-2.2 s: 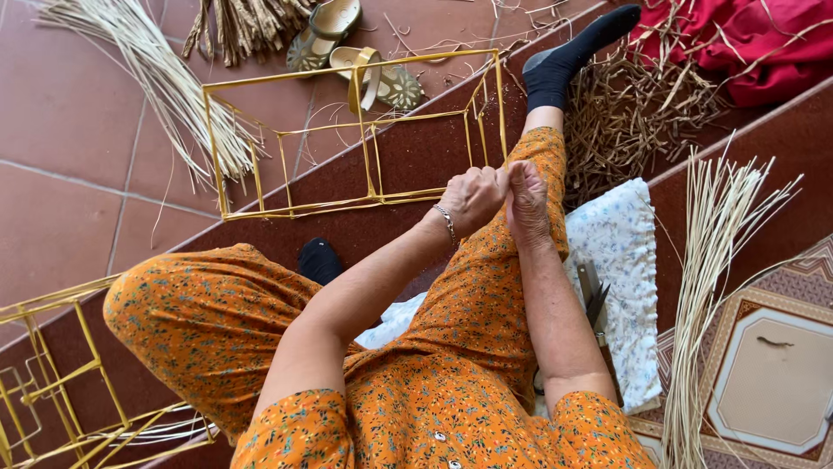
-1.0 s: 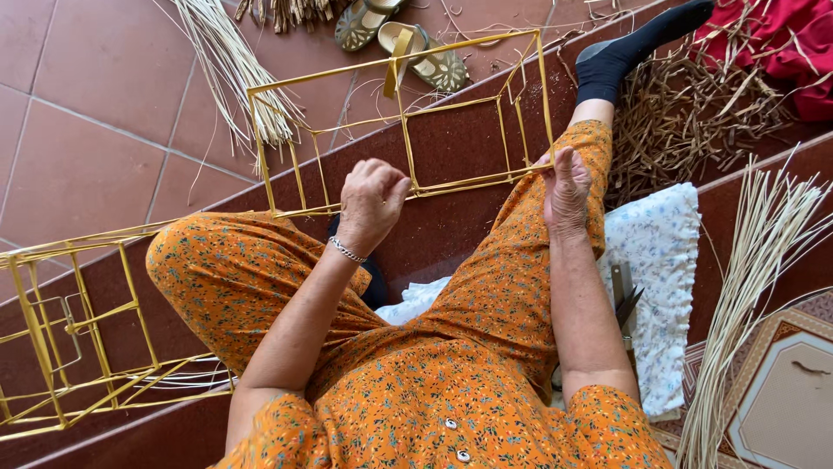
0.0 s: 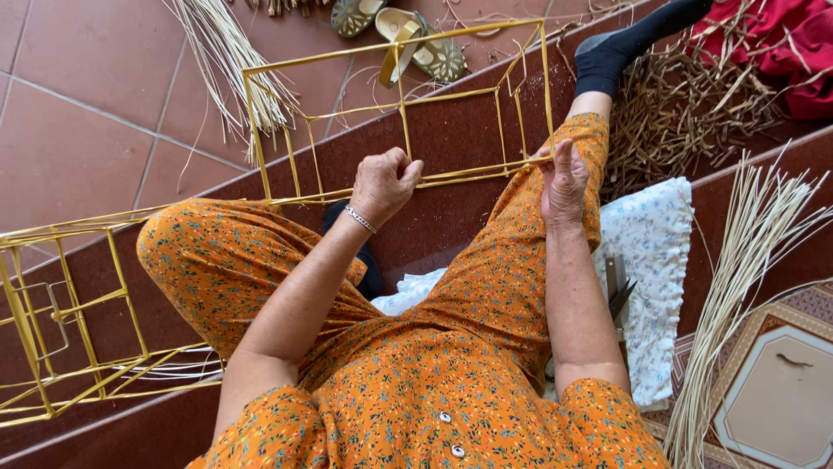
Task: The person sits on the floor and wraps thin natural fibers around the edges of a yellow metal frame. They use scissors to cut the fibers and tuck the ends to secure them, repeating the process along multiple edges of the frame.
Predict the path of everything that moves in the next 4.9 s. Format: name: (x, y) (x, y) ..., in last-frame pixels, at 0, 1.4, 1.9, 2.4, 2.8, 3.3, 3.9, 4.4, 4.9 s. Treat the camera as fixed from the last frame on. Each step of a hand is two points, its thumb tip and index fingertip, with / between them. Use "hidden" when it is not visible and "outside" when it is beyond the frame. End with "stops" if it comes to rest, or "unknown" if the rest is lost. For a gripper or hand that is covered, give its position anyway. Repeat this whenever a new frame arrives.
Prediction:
yellow rectangular metal frame: (404, 115) (403, 114) (402, 114) (399, 114) (399, 112) (396, 109) (387, 111) (385, 120) (388, 118)
roll of yellow tape: (401, 53) (390, 62) (384, 71) (368, 87) (368, 93) (393, 77) (385, 87) (343, 77) (330, 85)
large black scissors: (618, 305) (618, 305) (618, 305) (618, 305) (618, 305) (618, 305) (611, 322) (615, 285) (369, 119)
left hand: (419, 165)/(404, 177) (390, 76)/(387, 53) (375, 86)/(382, 53) (381, 70)/(382, 63) (373, 78)/(376, 70) (378, 72)/(381, 66) (365, 66)/(365, 64) (367, 68)/(367, 67) (371, 78)/(369, 73)
right hand: (564, 146)/(549, 158) (564, 143)/(545, 146) (561, 145)/(544, 148) (559, 149)/(543, 149) (559, 149)/(543, 149) (634, 217)/(626, 219) (585, 348)/(611, 340) (667, 317)/(619, 275) (429, 170)/(453, 105)

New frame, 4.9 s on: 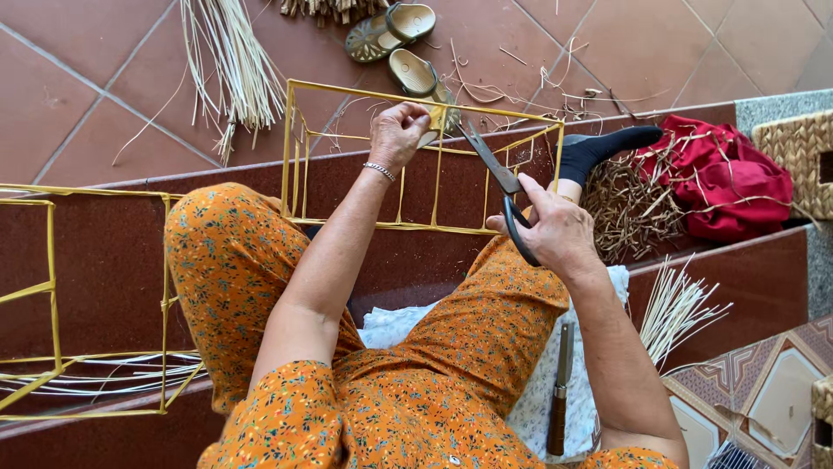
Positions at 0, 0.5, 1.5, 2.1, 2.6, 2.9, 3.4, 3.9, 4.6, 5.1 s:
yellow rectangular metal frame: (427, 159) (421, 163) (444, 163) (473, 156) stops
roll of yellow tape: (424, 126) (421, 135) (430, 149) (423, 138) (428, 141) (428, 130) (441, 216) (428, 217) (465, 240) (499, 239)
large black scissors: (501, 182) (481, 161) (608, 310) (565, 354) (574, 345) stops
left hand: (427, 121)/(426, 116) (426, 123)/(427, 121) (441, 126)/(444, 130) (456, 108)/(450, 111) (459, 111)/(457, 111) (454, 102)/(453, 101) (432, 173)/(433, 177) (429, 189)/(428, 193) (463, 212)/(466, 217) (487, 220)/(504, 201)
right hand: (489, 227)/(521, 177) (473, 198)/(495, 145) (575, 323)/(607, 309) (531, 377)/(567, 370) (568, 334)/(574, 331) (569, 251)/(585, 241) (502, 141)/(499, 133) (469, 112)/(459, 121) (497, 225)/(493, 210) (522, 237)/(529, 231)

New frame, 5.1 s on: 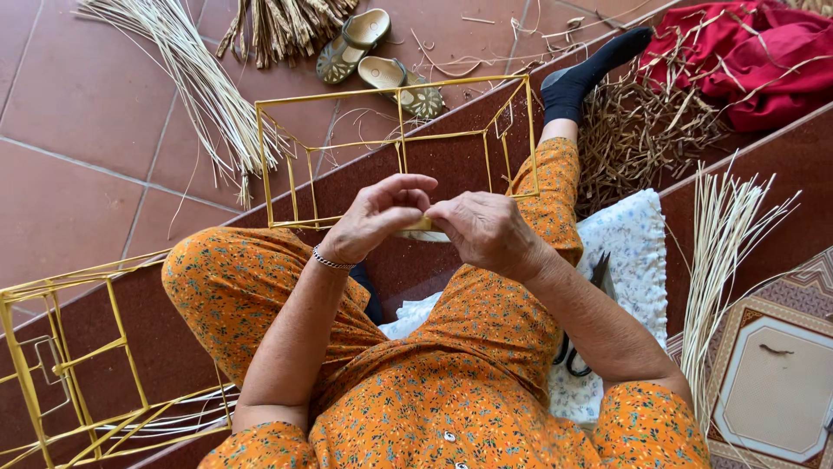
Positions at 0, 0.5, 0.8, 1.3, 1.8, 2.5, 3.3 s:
roll of yellow tape: (422, 225) (424, 194) (407, 205) (423, 228) (427, 230) (439, 249) (437, 226)
left hand: (410, 209)/(426, 184) (446, 219)/(448, 203) (437, 220)/(441, 207) (444, 275)/(440, 258) (441, 267)/(435, 263) (437, 250)/(445, 257) (436, 261)/(437, 251)
right hand: (438, 217)/(436, 210) (454, 200)/(457, 197) (459, 208)/(456, 217) (459, 255)/(452, 266) (444, 282)/(444, 287) (456, 254)/(454, 243) (445, 256)/(418, 277)

